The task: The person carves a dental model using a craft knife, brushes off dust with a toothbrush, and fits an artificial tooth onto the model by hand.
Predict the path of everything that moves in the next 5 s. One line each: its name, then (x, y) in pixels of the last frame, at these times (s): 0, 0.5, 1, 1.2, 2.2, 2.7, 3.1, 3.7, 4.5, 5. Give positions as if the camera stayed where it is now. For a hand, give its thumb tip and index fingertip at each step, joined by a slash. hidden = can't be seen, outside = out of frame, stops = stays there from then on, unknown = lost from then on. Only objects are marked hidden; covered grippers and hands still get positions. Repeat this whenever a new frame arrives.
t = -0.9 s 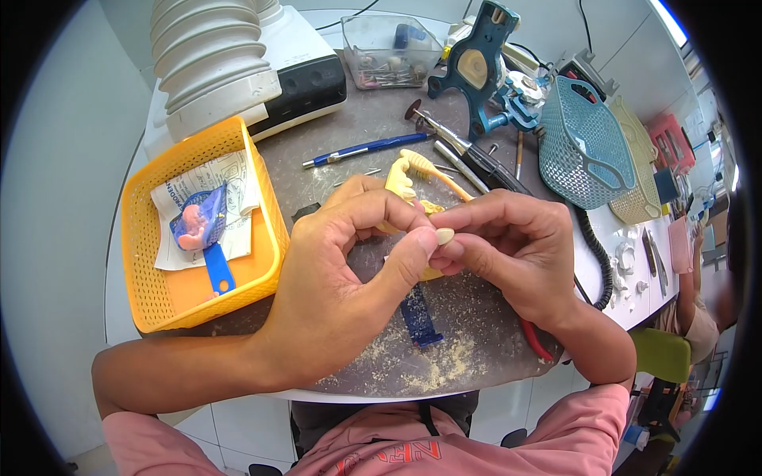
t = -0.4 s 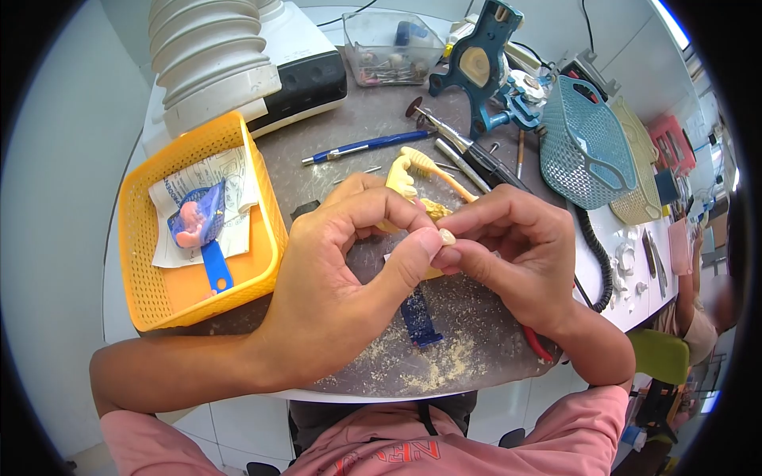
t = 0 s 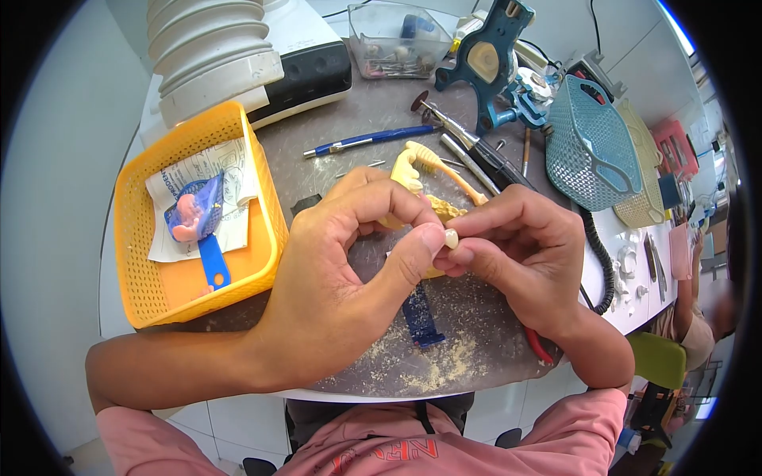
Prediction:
left hand: (433, 239)/(435, 238) (432, 245)/(431, 240) (435, 252)/(430, 238) (429, 251)/(428, 237) (430, 247)/(426, 242) (428, 248)/(425, 239) (433, 255)/(429, 235) stops
right hand: (455, 252)/(451, 228) (455, 253)/(451, 231) (454, 254)/(453, 228) (455, 255)/(452, 227) (498, 203)/(495, 206) (457, 253)/(454, 229) (464, 240)/(465, 227) (454, 258)/(455, 247) stops

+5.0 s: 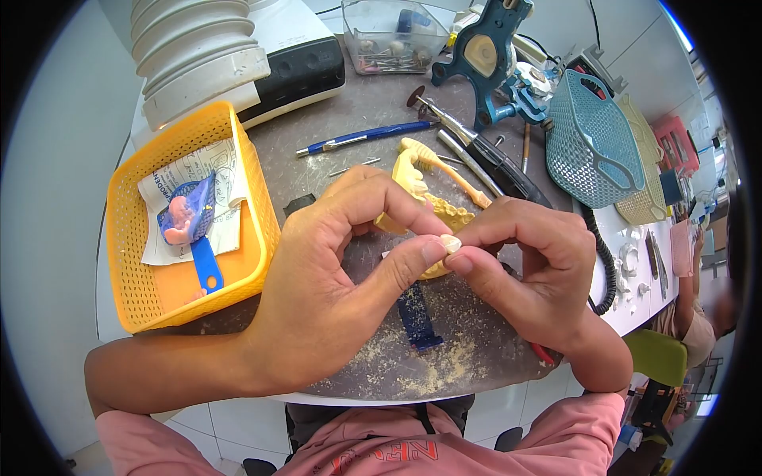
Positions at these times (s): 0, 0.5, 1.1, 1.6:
left hand: (431, 254)/(426, 238) (432, 255)/(428, 238) (436, 270)/(426, 249) (434, 257)/(423, 234)

